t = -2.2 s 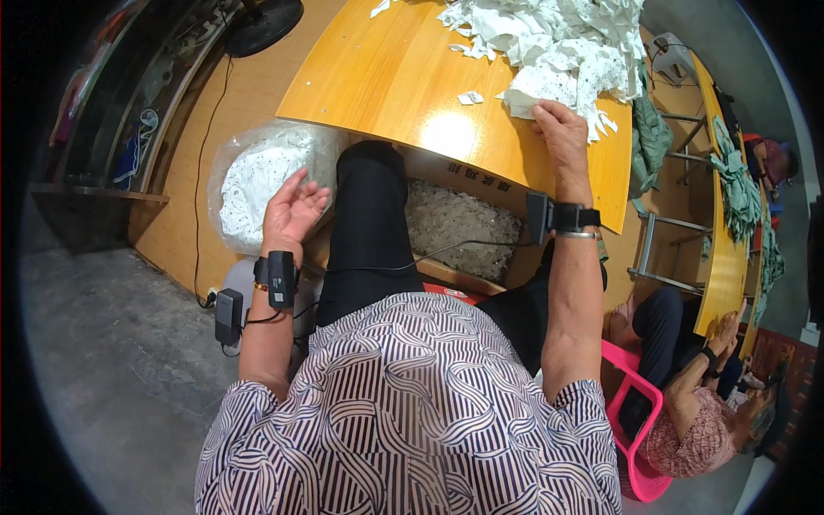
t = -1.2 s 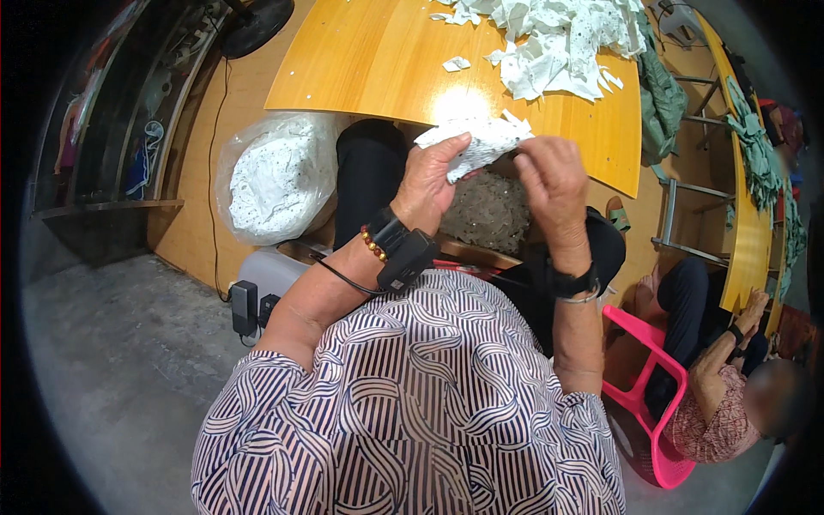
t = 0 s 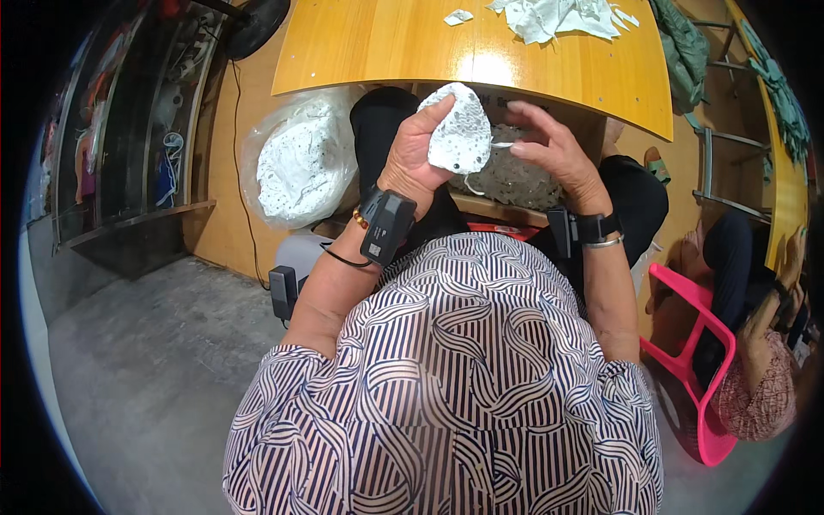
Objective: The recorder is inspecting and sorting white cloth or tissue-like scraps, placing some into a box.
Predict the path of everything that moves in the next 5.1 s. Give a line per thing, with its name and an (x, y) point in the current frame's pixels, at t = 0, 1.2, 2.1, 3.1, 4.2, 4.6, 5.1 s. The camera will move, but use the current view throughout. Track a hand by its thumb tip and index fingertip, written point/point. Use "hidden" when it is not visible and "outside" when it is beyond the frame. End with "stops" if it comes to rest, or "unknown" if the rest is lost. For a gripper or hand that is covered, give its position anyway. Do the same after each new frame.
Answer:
white speckled cloth piece: (460, 131) (459, 122) (496, 152) (316, 133) hidden hidden hidden
narrow white cloth piece: hidden hidden hidden hidden (509, 112) (482, 125) (487, 153)
left hand: (448, 98)/(467, 92) (448, 94)/(459, 83) (455, 118)/(479, 125) (300, 143)/(309, 136) (509, 99)/(517, 97) (465, 102)/(476, 91) (484, 117)/(501, 119)
right hand: (523, 146)/(525, 123) (517, 165)/(526, 150) (515, 125)/(506, 120) (512, 81)/(514, 68) (527, 165)/(519, 154) (517, 172)/(505, 150) (524, 136)/(520, 114)

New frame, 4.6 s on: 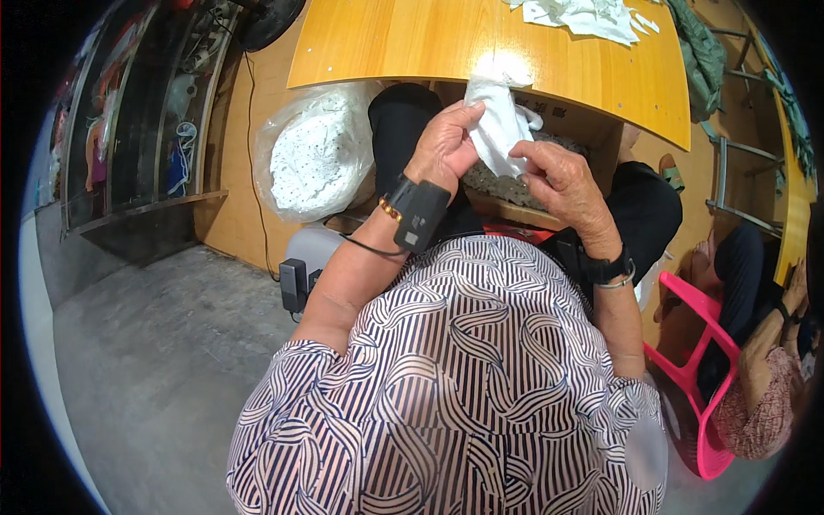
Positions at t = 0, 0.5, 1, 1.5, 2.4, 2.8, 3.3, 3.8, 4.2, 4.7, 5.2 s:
narrow white cloth piece: (498, 126) (502, 155) (501, 178) (477, 169) (503, 151) (541, 143) (514, 132) (492, 146) (478, 158) (477, 159) (324, 135)
left hand: (482, 103)/(492, 92) (500, 118)/(517, 121) (511, 154)/(525, 149) (476, 133)/(495, 128) (503, 141)/(510, 121) (480, 150)/(489, 152) (504, 117)/(521, 120) (493, 141)/(500, 121) (482, 143)/(489, 126) (481, 140)/(489, 125) (315, 146)/(321, 138)
right hand: (532, 176)/(521, 153) (540, 139)/(536, 116) (542, 141)/(554, 117) (534, 151)/(531, 143) (520, 145)/(509, 138) (550, 122)/(545, 113) (525, 136)/(517, 122) (541, 131)/(520, 133) (544, 138)/(547, 151) (510, 152)/(515, 168) (535, 171)/(530, 145)

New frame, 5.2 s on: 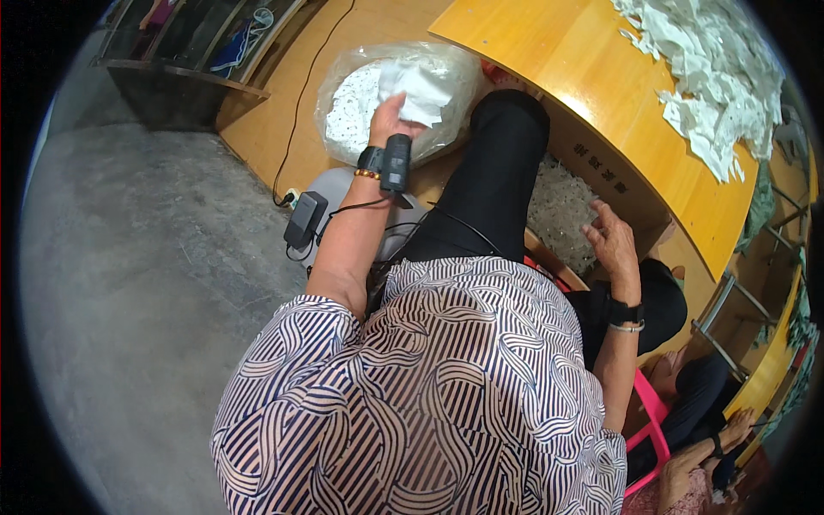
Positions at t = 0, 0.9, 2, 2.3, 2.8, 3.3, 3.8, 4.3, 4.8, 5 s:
wide white cloth piece: hidden (689, 121) (598, 152) (592, 157) (582, 182) (559, 190) (569, 233) (570, 239) (572, 196) (566, 188)
left hand: (404, 96)/(411, 92) (546, 157)/(564, 155) (593, 136)/(595, 126) (588, 139)/(592, 130) (591, 176)/(603, 170) (572, 193)/(580, 181) (569, 249)/(579, 240) (575, 249)/(588, 245) (575, 174)/(591, 176) (567, 177)/(583, 171)
right hand: (588, 229)/(595, 205) (685, 154)/(687, 153) (636, 203)/(633, 192) (611, 196)/(600, 196) (623, 193)/(602, 177) (595, 220)/(605, 211) (595, 203)/(594, 203) (576, 210)/(580, 202) (590, 204)/(578, 195) (620, 198)/(607, 196)

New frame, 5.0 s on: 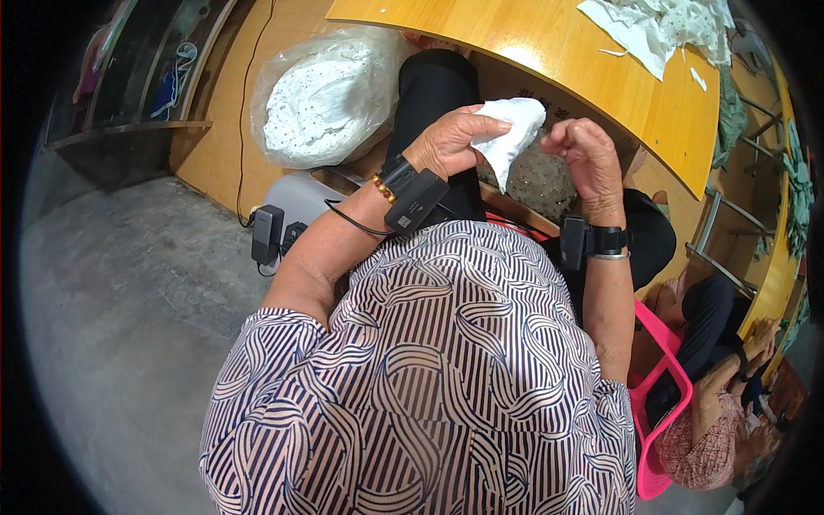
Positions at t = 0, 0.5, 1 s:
wide white cloth piece: (510, 135) (537, 141) (506, 109)
left hand: (507, 123)/(525, 113) (496, 119)/(515, 134) (507, 117)/(528, 122)
right hand: (571, 131)/(557, 133) (567, 124)/(557, 117) (504, 138)/(508, 129)

